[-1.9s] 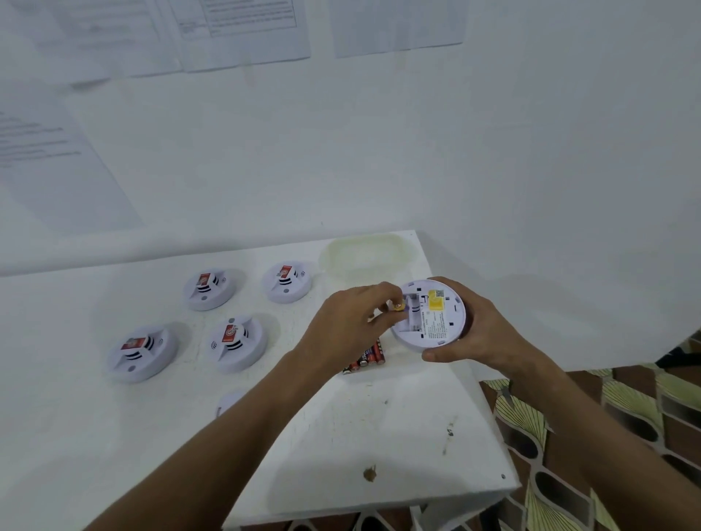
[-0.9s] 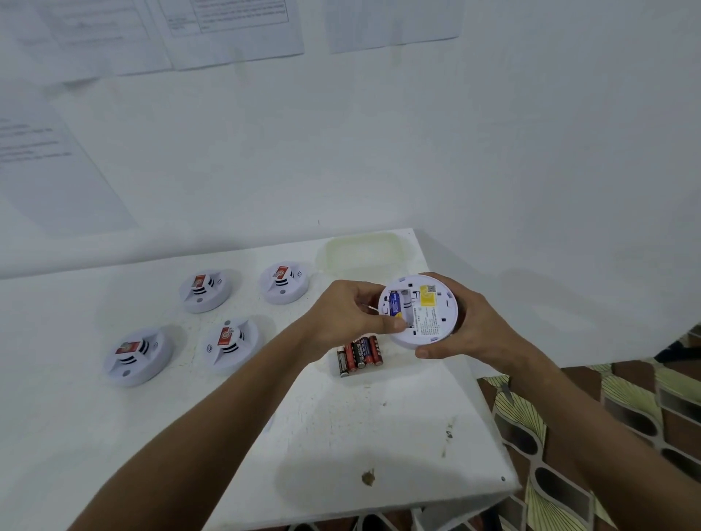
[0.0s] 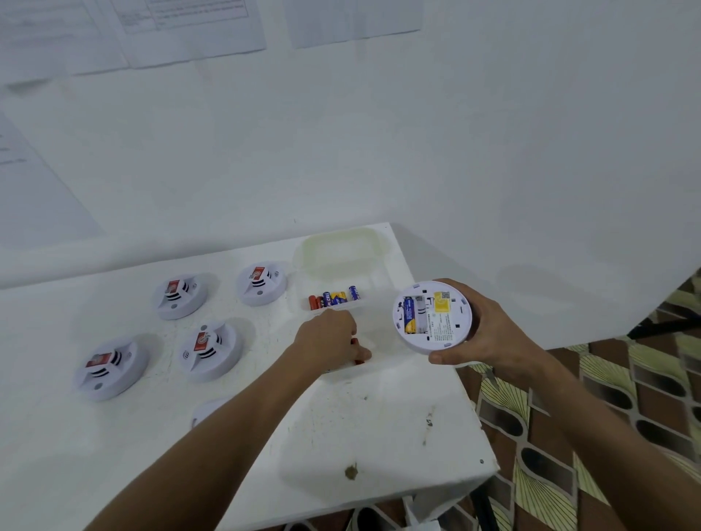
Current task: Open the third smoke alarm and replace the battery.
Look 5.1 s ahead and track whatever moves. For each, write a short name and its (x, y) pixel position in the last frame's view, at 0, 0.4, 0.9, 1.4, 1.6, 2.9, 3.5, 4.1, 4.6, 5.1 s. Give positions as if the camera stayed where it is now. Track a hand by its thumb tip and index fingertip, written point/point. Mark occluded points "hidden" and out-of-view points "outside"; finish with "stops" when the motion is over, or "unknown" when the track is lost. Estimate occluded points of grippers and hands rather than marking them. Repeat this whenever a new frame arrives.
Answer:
white round smoke alarm: (432, 315) (431, 315) (408, 313) (395, 318) (396, 314) (312, 329) (268, 341) (265, 338) (289, 318) (308, 314)
blue and yellow battery: (410, 314) (408, 314) (385, 316) (371, 326) (371, 325) (286, 332) (245, 348) (242, 346) (264, 326) hidden
red battery: (360, 343) (364, 342) (373, 293) (377, 306) (381, 318) (297, 330) (254, 345) (251, 342) (275, 322) hidden
white plastic mounting plate: (208, 413) (208, 413) (208, 413) (208, 413) (208, 413) (208, 413) (212, 425) (190, 404) (193, 333) (282, 314)
left hand: (369, 350)/(350, 340) (371, 333)/(370, 320) (385, 289)/(384, 273) (386, 291)/(381, 271) (385, 293)/(384, 285) (272, 359)/(268, 305) (215, 444)/(207, 386) (199, 429)/(185, 392) (204, 359)/(188, 326) (288, 337)/(272, 293)
right hand: (432, 358)/(428, 290) (428, 359)/(426, 291) (407, 354)/(403, 285) (393, 364)/(387, 290) (392, 359)/(387, 286) (318, 377)/(301, 304) (284, 388)/(258, 320) (281, 385)/(253, 314) (302, 368)/(278, 294) (315, 363)/(295, 288)

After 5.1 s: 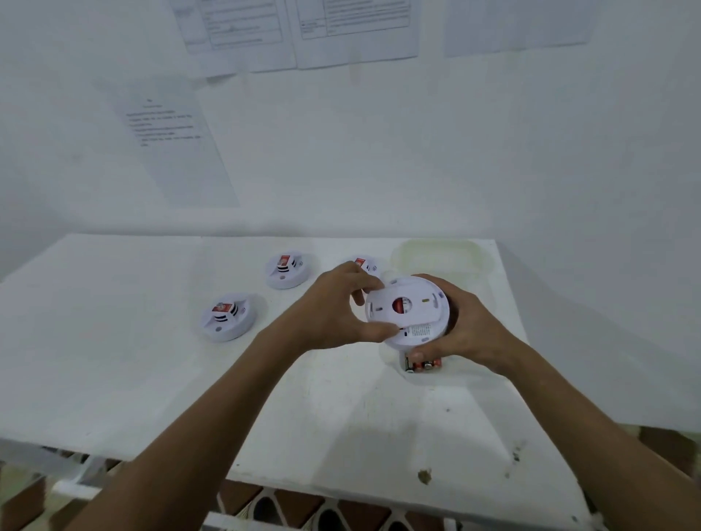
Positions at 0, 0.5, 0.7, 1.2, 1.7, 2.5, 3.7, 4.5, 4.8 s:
white round smoke alarm: (414, 312) (415, 316) (412, 317) (412, 317) (408, 316) (406, 318) (276, 281) (192, 255) (175, 248)
white plastic mounting plate: (401, 305) (414, 310) (411, 311) (410, 312) (407, 313) (404, 316) (257, 276) hidden hidden
left hand: (395, 329)/(384, 285) (405, 333)/(398, 286) (405, 334)/(395, 292) (407, 333)/(398, 284) (405, 334)/(397, 289) (386, 343)/(399, 300) (249, 309)/(260, 258) (164, 238)/(187, 262) (157, 262)/(156, 233)
right hand: (413, 360)/(405, 285) (419, 365)/(408, 291) (417, 365)/(407, 292) (416, 364)/(408, 290) (412, 361)/(404, 288) (414, 362)/(399, 292) (284, 321)/(283, 254) (196, 244)/(218, 240) (172, 259)/(196, 258)

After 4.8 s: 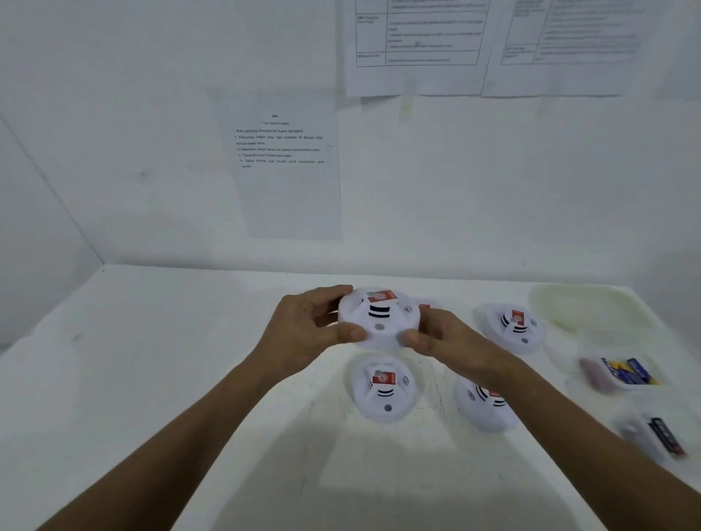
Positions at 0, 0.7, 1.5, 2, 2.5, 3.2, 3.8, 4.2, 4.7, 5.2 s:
white round smoke alarm: (379, 315) (368, 330) (358, 339) (352, 336) (353, 336) (353, 332) (356, 331) (358, 327) stops
left hand: (362, 336)/(359, 297) (355, 368)/(351, 296) (360, 366)/(358, 314) (354, 361)/(350, 309) (354, 361)/(349, 309) (353, 358)/(349, 305) (358, 356)/(354, 306) (359, 348)/(360, 299) (355, 363)/(355, 294) (352, 360)/(355, 297)
right hand: (395, 335)/(380, 323) (372, 371)/(371, 300) (361, 381)/(362, 306) (357, 376)/(357, 305) (358, 375)/(358, 302) (359, 370)/(358, 301) (362, 371)/(360, 303) (365, 366)/(362, 301) (370, 364)/(367, 296) (367, 363)/(365, 296)

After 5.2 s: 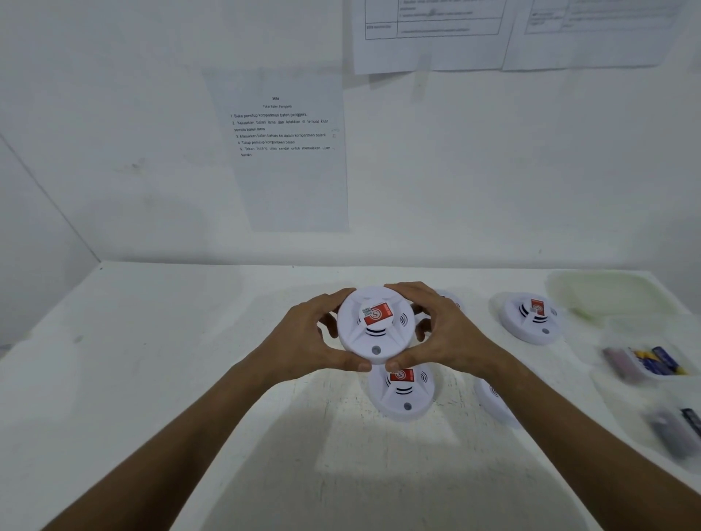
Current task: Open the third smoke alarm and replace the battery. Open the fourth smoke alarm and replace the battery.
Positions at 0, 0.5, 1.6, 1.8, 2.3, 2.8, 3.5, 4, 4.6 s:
white round smoke alarm: (376, 324) (374, 319) (370, 314) (368, 312) (361, 300) (355, 297) (350, 311) (363, 315) (363, 315)
left hand: (371, 362)/(371, 294) (370, 357)/(371, 292) (364, 351)/(364, 289) (365, 348)/(364, 286) (361, 334)/(359, 277) (357, 327)/(356, 281) (341, 345)/(338, 316) (396, 321)/(387, 271) (435, 342)/(421, 314)
right hand: (386, 364)/(381, 292) (385, 360)/(381, 284) (377, 351)/(379, 281) (376, 349)/(379, 280) (370, 334)/(373, 273) (363, 329)/(364, 276) (353, 340)/(357, 309) (419, 325)/(423, 276) (452, 344)/(448, 304)

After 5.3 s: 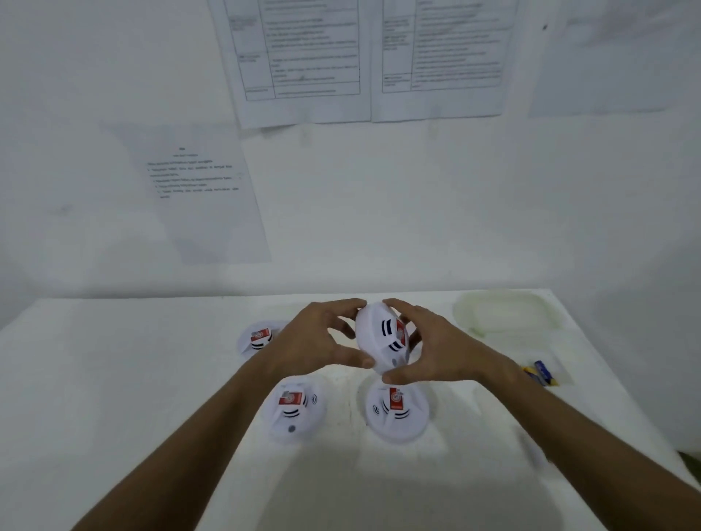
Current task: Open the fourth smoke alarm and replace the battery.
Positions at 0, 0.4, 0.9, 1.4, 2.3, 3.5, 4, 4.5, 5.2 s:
white round smoke alarm: (382, 336) (411, 353) (426, 353) (421, 363) (398, 356) (424, 346) (418, 343) (415, 350) (413, 355)
white plastic mounting plate: hidden hidden (420, 346) (416, 355) (395, 350) (419, 341) (413, 338) (410, 345) (409, 351)
left hand: (376, 363)/(377, 310) (396, 362)/(392, 308) (406, 392)/(406, 325) (406, 402)/(403, 321) (395, 403)/(394, 321) (405, 369)/(400, 313) (409, 366)/(393, 320) (412, 373)/(388, 327) (415, 375)/(386, 334)
right hand: (382, 379)/(380, 301) (403, 392)/(397, 312) (438, 403)/(426, 323) (428, 412)/(419, 321) (429, 380)/(416, 332) (431, 392)/(419, 314) (418, 389)/(412, 309) (413, 394)/(407, 319) (413, 394)/(405, 324)

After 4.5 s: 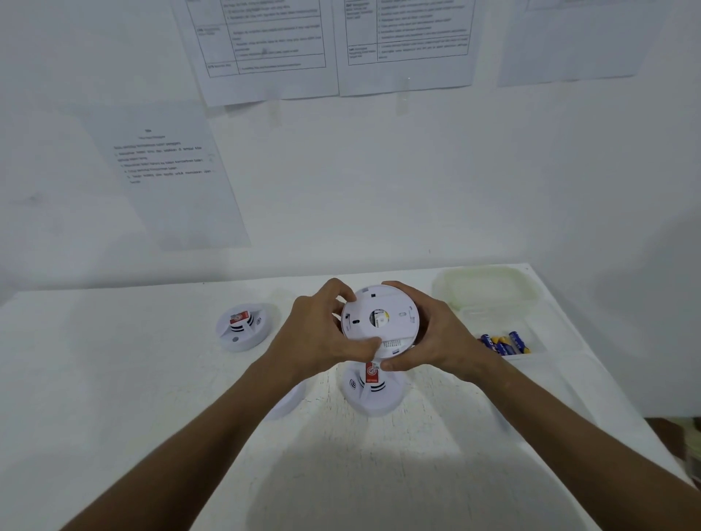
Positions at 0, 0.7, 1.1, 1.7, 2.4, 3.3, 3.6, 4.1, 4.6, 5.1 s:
white round smoke alarm: (380, 321) (379, 326) (381, 330) (380, 330) (389, 331) (394, 331) stops
white plastic mounting plate: (379, 317) (378, 323) (380, 328) (377, 328) (387, 328) (392, 328) (393, 330) (395, 330) (389, 333) (389, 332)
left hand: (380, 344)/(357, 300) (383, 346)/(356, 307) (387, 352)/(362, 311) (388, 350)/(363, 308) (370, 362)/(363, 315) (377, 360)/(367, 317) (377, 361)/(370, 322) (385, 361)/(373, 320) (394, 360)/(369, 320) (406, 354)/(365, 328)
right hand: (383, 365)/(378, 293) (383, 365)/(375, 298) (385, 372)/(377, 302) (382, 371)/(376, 300) (398, 373)/(384, 301) (389, 367)/(389, 298) (388, 366)/(390, 300) (389, 366)/(393, 299) (382, 365)/(389, 300) (385, 374)/(392, 305)

